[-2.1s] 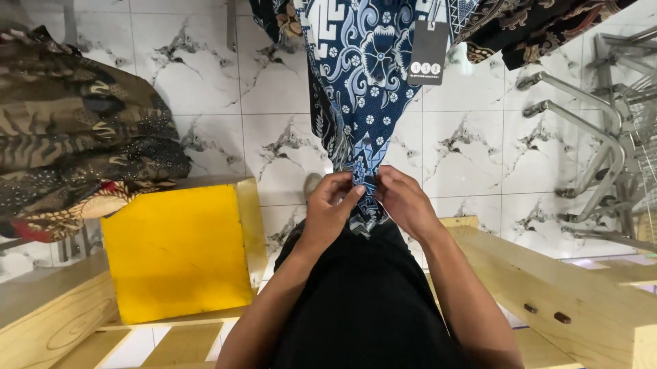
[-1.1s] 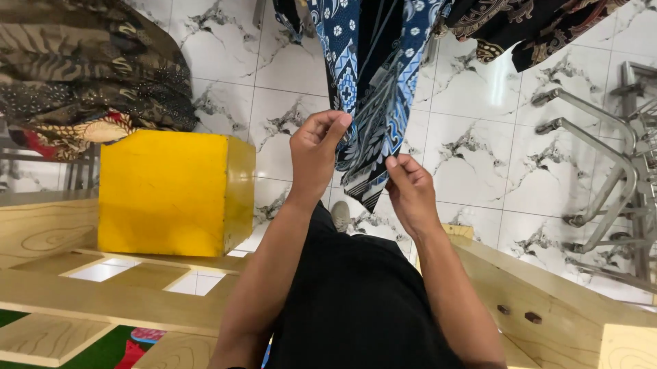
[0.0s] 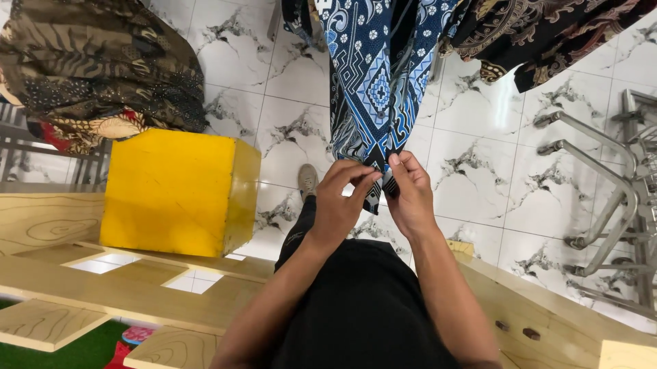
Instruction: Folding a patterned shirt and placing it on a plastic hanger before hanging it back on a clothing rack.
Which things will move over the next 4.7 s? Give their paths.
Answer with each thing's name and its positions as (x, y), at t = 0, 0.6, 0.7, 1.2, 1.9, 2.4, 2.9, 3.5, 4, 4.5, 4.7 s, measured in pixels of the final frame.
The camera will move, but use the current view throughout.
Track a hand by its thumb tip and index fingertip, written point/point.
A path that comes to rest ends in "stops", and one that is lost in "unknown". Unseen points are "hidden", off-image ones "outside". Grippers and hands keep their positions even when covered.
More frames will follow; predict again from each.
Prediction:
blue patterned batik shirt: (382, 62) (386, 57) (371, 48) (355, 38) (349, 38) (349, 41) (348, 34) (352, 34) (392, 9) outside outside
left hand: (379, 175)/(374, 170) (349, 166)/(345, 165) (360, 165)/(357, 164) (348, 160)/(349, 159) (346, 160)/(348, 160) (343, 154)/(346, 147) (340, 149)/(347, 139) (337, 148)/(346, 140) (388, 141)/(395, 133) (432, 126)/(445, 120) (447, 124)/(457, 119)
right hand: (396, 156)/(390, 162) (414, 172)/(415, 177) (399, 179)/(400, 181) (382, 167)/(384, 165) (362, 165)/(361, 163) (365, 169)/(357, 158) (349, 159)/(355, 151) (351, 152)/(357, 151) (401, 144)/(401, 145) (449, 128)/(446, 129) (462, 129)/(457, 129)

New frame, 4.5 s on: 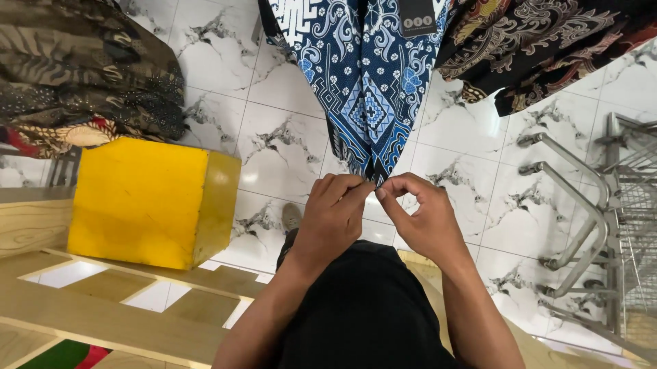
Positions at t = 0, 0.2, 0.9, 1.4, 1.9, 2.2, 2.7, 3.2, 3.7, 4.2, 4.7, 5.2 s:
blue patterned batik shirt: (361, 62) (372, 65) (366, 68) (338, 47) (336, 51) (338, 53) (338, 48) (340, 41) (335, 43) (308, 22) (290, 26) (279, 25)
left hand: (363, 191)/(376, 186) (376, 192)/(387, 188) (377, 191)/(382, 190) (350, 190)/(355, 193) (331, 193)/(335, 193) (328, 152)/(321, 138) (326, 146)/(325, 145) (338, 175)/(341, 170) (336, 180)/(342, 172) (302, 164)/(310, 154) (271, 143)/(285, 140) (262, 151)/(275, 148)
right hand: (382, 193)/(378, 193) (393, 196)/(388, 196) (390, 198)/(386, 198) (343, 161)/(366, 138) (366, 169)/(365, 171) (365, 195)/(362, 199) (344, 197)/(344, 198) (350, 180)/(351, 176) (362, 193)/(359, 185) (318, 172)/(325, 167) (289, 162)/(296, 155) (281, 161)/(280, 162)

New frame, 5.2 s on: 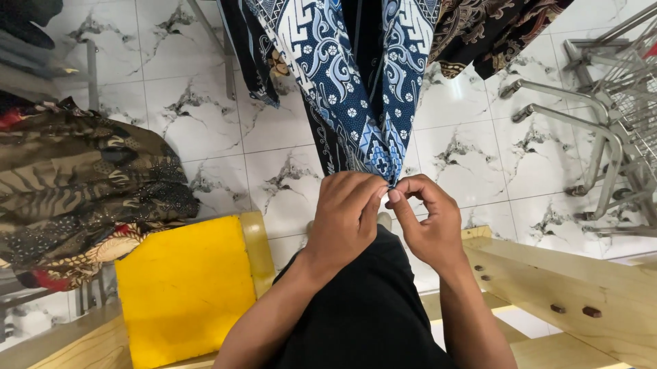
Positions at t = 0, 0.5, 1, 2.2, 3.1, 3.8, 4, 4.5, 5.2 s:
blue patterned batik shirt: (357, 72) (347, 73) (344, 71) (364, 30) outside outside (420, 2) (414, 1) (415, 3)
left hand: (381, 190)/(390, 182) (373, 182)/(378, 185) (367, 197)/(371, 189) (392, 159)/(392, 156) (435, 87)/(427, 90) (489, 91)/(485, 89) (473, 95)/(471, 92) (473, 102)/(472, 100) (478, 112)/(473, 100)
right hand: (393, 192)/(393, 194) (388, 195)/(389, 196) (381, 196)/(376, 198) (424, 141)/(422, 147) (447, 111)/(443, 114) (483, 108)/(479, 105) (477, 114)/(474, 111) (471, 123)/(468, 117) (459, 129)/(469, 115)

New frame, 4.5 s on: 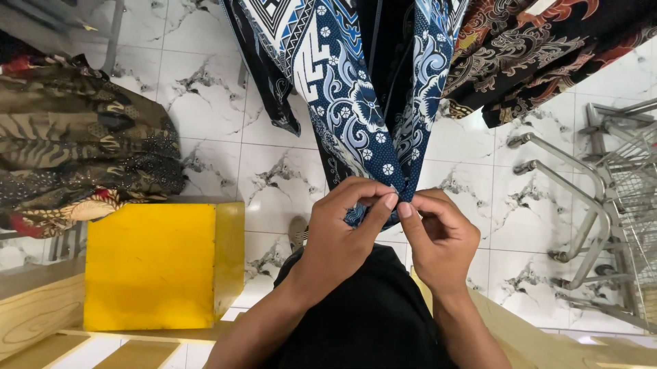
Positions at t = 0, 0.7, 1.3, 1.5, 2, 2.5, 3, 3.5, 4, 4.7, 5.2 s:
blue patterned batik shirt: (364, 82) (368, 83) (373, 68) (374, 63) (375, 54) (373, 48) (362, 55) (365, 51) (373, 38) (337, 34) (292, 24)
left hand: (391, 197)/(394, 193) (400, 204)/(401, 189) (398, 191)/(405, 181) (399, 186)/(407, 179) (396, 178)/(409, 173) (395, 166)/(397, 159) (399, 176)/(394, 171) (405, 178)/(410, 173) (395, 126)/(389, 128) (326, 107)/(329, 111) (286, 118)/(291, 118)
right hand: (404, 206)/(403, 198) (396, 205)/(406, 195) (404, 192)/(408, 188) (407, 187)/(409, 187) (410, 177)/(409, 183) (412, 172)/(409, 171) (412, 160)/(407, 159) (419, 134)/(419, 137) (425, 149)/(424, 142) (358, 155)/(357, 151) (324, 149)/(327, 147)

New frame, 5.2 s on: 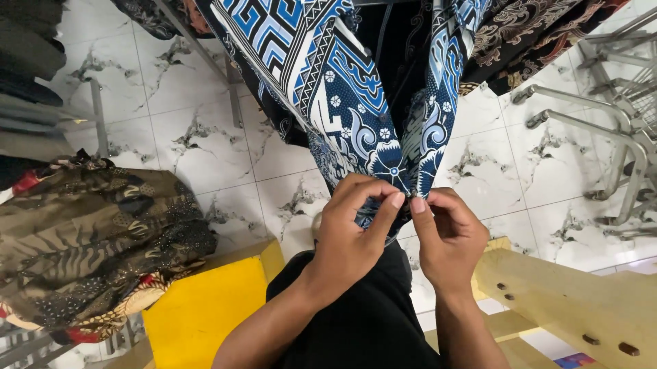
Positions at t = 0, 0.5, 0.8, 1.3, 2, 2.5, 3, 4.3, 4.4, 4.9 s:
blue patterned batik shirt: (359, 92) (350, 97) (351, 101) (351, 98) (341, 91) (336, 86) (353, 74) (411, 61) (405, 58) (398, 39)
left hand: (398, 197)/(398, 191) (386, 196)/(389, 191) (385, 199)/(387, 194) (387, 200)/(387, 191) (379, 189)/(385, 174) (365, 187)/(376, 176) (384, 181)/(398, 170) (462, 167)/(456, 161) (458, 168)/(452, 160) (437, 110)/(427, 108)
right hand: (417, 201)/(419, 198) (404, 200)/(404, 195) (400, 205)/(401, 198) (400, 202)/(402, 194) (385, 193)/(389, 187) (381, 193)/(385, 184) (404, 178)/(406, 179) (466, 106)/(457, 102) (459, 107)/(451, 105) (480, 114)/(471, 113)

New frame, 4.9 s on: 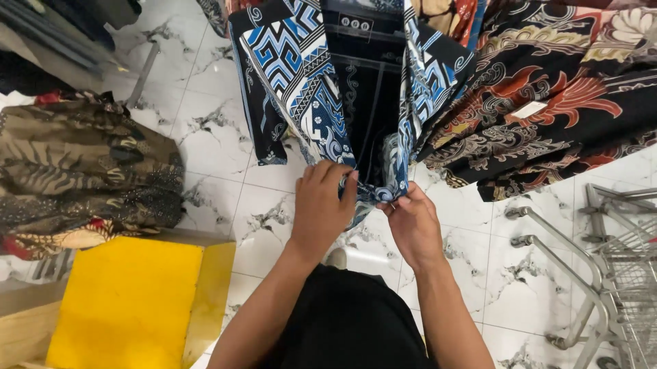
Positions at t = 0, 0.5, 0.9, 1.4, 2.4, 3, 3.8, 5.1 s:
blue patterned batik shirt: (349, 108) (353, 93) (349, 88) (350, 89) (339, 79) (327, 78) (326, 71) (337, 76)
left hand: (356, 176)/(352, 172) (347, 159)/(340, 159) (337, 154)/(333, 140) (346, 149)/(350, 150) (350, 160)/(352, 159) (327, 161)/(330, 152) (313, 147)/(323, 140) (324, 151)/(331, 147)
right hand: (402, 198)/(396, 194) (375, 197)/(371, 196) (371, 196)/(367, 199) (373, 187)/(375, 197) (360, 177)/(359, 173) (332, 173)/(339, 166) (323, 159)/(328, 155) (380, 132)/(388, 132)

